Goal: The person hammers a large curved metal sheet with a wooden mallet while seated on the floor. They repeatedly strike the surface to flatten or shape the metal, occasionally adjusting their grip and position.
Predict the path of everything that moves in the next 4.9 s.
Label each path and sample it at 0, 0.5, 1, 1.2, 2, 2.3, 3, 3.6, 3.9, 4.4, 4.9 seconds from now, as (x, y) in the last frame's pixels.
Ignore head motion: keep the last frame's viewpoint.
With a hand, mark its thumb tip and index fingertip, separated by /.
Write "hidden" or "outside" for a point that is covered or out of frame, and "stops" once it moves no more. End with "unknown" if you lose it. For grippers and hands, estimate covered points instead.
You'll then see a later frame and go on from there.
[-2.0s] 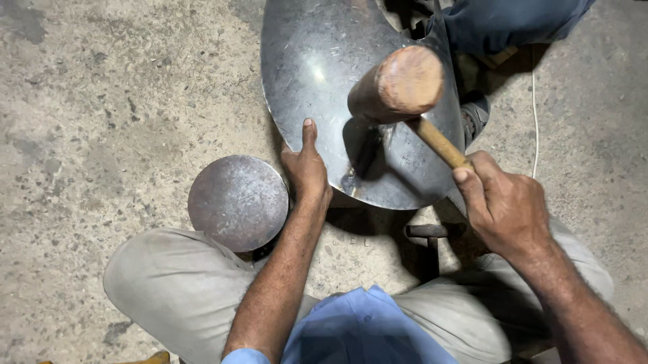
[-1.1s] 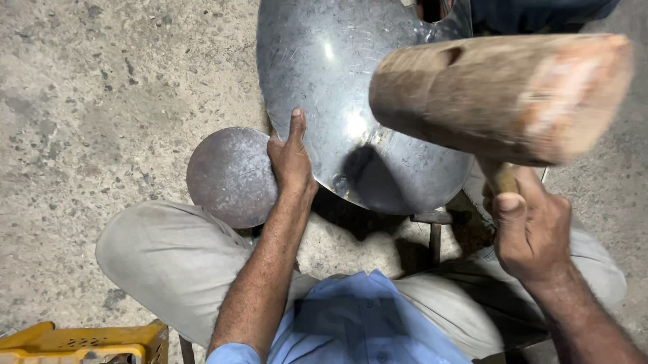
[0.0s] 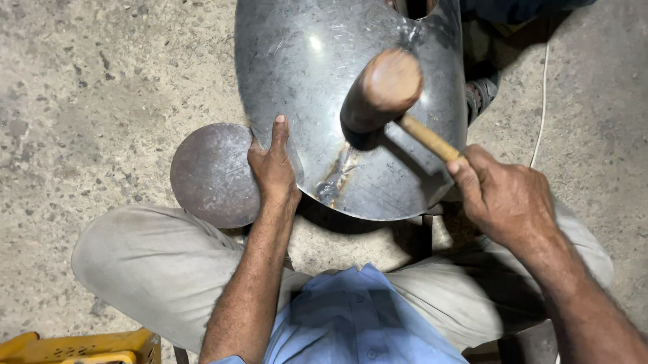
wooden mallet: (393, 107) (497, 73) (409, 86) (500, 47) (427, 60) (420, 74) (439, 49) (415, 86) (400, 95) (475, 49) (430, 61)
curved welded metal sheet: (348, 87) (348, 90) (347, 90) (349, 91) (337, 98) (337, 101) (351, 97) (350, 98) (349, 101) (340, 105) (339, 105)
left hand: (282, 123)/(268, 124) (280, 129)/(270, 129) (279, 134)/(270, 135) (280, 136)/(278, 138) (280, 146)/(272, 139) (281, 151)/(269, 145) (298, 144)/(282, 145) (299, 154)/(285, 145) (289, 157)/(277, 146) (277, 155)/(267, 147) (276, 156)/(270, 151)
right hand: (461, 171)/(472, 180) (519, 153)/(501, 174) (481, 149)/(491, 174) (530, 127)/(506, 146) (493, 134)/(492, 163) (487, 139)/(490, 165) (501, 134)/(493, 160) (481, 157)/(489, 179) (468, 161)/(482, 177) (509, 140)/(498, 159) (489, 141)/(487, 166)

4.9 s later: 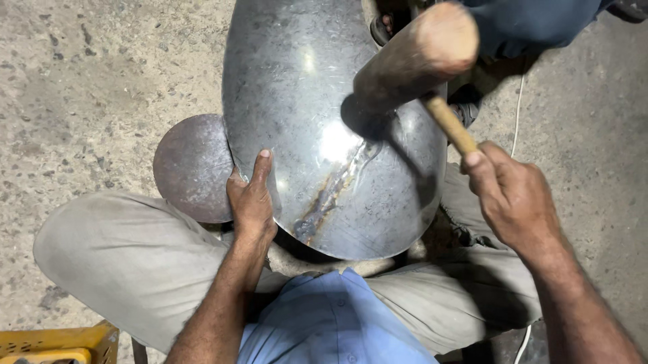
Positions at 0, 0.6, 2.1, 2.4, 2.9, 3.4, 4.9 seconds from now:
wooden mallet: (425, 81) (404, 97) (451, 85) (455, 89) (433, 82) (426, 87) (420, 113)
curved welded metal sheet: (334, 111) (333, 122) (326, 115) (327, 110) (336, 104) (344, 97) (349, 89)
left hand: (268, 155)/(261, 149) (259, 167)/(257, 158) (262, 151)/(258, 143) (265, 145)/(258, 140) (269, 135)/(260, 133) (287, 131)/(275, 127) (291, 117)/(275, 115)
right hand: (473, 161)/(468, 184) (457, 169)/(462, 187) (476, 155)/(463, 175) (481, 160)/(464, 178) (478, 162)/(461, 185) (469, 158)/(467, 182) (454, 186)/(462, 207)

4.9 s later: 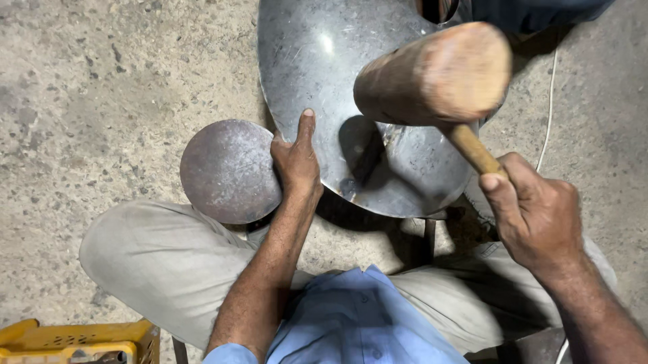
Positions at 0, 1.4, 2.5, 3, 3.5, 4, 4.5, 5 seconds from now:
wooden mallet: (443, 99) (478, 88) (427, 113) (510, 108) (443, 125) (471, 100) (412, 119) (514, 78)
curved welded metal sheet: (367, 81) (366, 76) (372, 63) (396, 40) (370, 75) (373, 75) (367, 80) (366, 79)
left hand: (309, 114)/(294, 113) (313, 103)/(280, 112) (326, 84)/(301, 94) (346, 18)/(333, 32) (314, 80)/(304, 81) (316, 72)/(300, 77) (307, 76)/(284, 85) (302, 76)/(287, 83)
right hand: (484, 173)/(494, 196) (510, 163)/(498, 179) (473, 173)/(487, 183) (538, 204)/(520, 222) (477, 207)/(477, 217) (491, 196)/(493, 211) (471, 193)/(486, 202) (514, 166)/(507, 181)

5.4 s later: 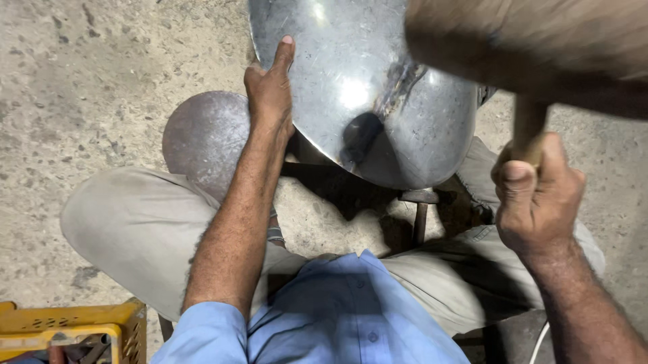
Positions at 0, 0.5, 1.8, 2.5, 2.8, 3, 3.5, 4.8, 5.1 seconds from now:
wooden mallet: (533, 67) (444, 70) (464, 60) (494, 74) (447, 71) (397, 108) (479, 112) stops
curved welded metal sheet: (362, 55) (363, 50) (364, 51) (368, 45) (367, 46) (362, 55) (376, 48) (382, 47) (382, 47)
left hand: (288, 45)/(278, 52) (288, 39)/(262, 52) (286, 42)/(272, 53) (294, 30)/(272, 46) (288, 36)/(263, 56) (284, 49)/(256, 71) (356, 200)/(350, 129) (402, 128)/(373, 42) (396, 192)/(376, 102)
right hand: (525, 156)/(517, 161) (486, 161)/(486, 181) (498, 152)/(501, 175) (509, 160)/(497, 172) (489, 155)/(489, 179) (461, 175)/(476, 185) (464, 180)/(458, 180) (466, 177)/(463, 184) (464, 177)/(464, 185)

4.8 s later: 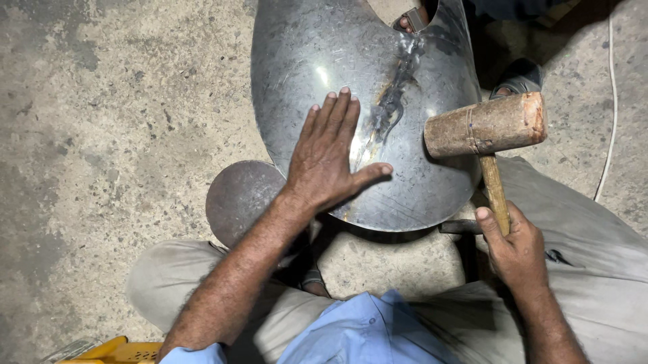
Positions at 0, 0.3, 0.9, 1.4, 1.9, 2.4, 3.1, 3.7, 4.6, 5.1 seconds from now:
wooden mallet: (485, 140) (485, 140) (484, 141) (480, 143) (478, 143) (444, 161) (415, 135) (476, 94) (451, 80) (465, 75)
curved welded metal sheet: (364, 103) (364, 103) (364, 103) (364, 103) (362, 99) (351, 143) (351, 134) (348, 137) (351, 121) (345, 126)
left hand: (388, 174)/(352, 102) (389, 238)/(359, 154) (424, 107)/(393, 46) (379, 219)/(362, 149) (297, 155)/(309, 155) (280, 213)/(295, 202) (288, 200)/(287, 193) (287, 208)/(285, 198) (295, 182)/(289, 173) (293, 185)/(288, 176)
right hand: (482, 211)/(486, 217) (481, 210)/(488, 218) (481, 209)/(487, 221) (482, 211)/(489, 225) (488, 216)/(494, 218) (494, 238)/(496, 249) (476, 204)/(488, 217) (506, 190)/(503, 202) (498, 181)/(490, 195) (496, 172)/(498, 184)

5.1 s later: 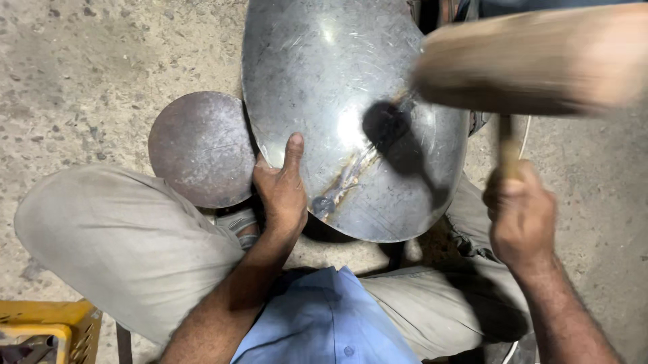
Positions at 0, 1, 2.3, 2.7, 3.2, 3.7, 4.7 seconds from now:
wooden mallet: (518, 85) (425, 118) (416, 113) (454, 87) (553, 74) (475, 63) (481, 62)
curved welded metal sheet: (354, 93) (348, 101) (346, 106) (339, 111) (344, 112) (348, 111) (357, 100)
left hand: (298, 139)/(282, 127) (287, 158)/(280, 144) (273, 165)/(271, 157) (263, 168)/(265, 165) (258, 166)/(264, 171) (269, 167)/(275, 167) (296, 157)/(289, 147)
right hand: (521, 179)/(499, 189) (478, 188)/(479, 199) (476, 181)/(481, 190) (500, 181)/(490, 199) (551, 164)/(517, 172) (523, 160)/(508, 180) (519, 156)/(505, 179)

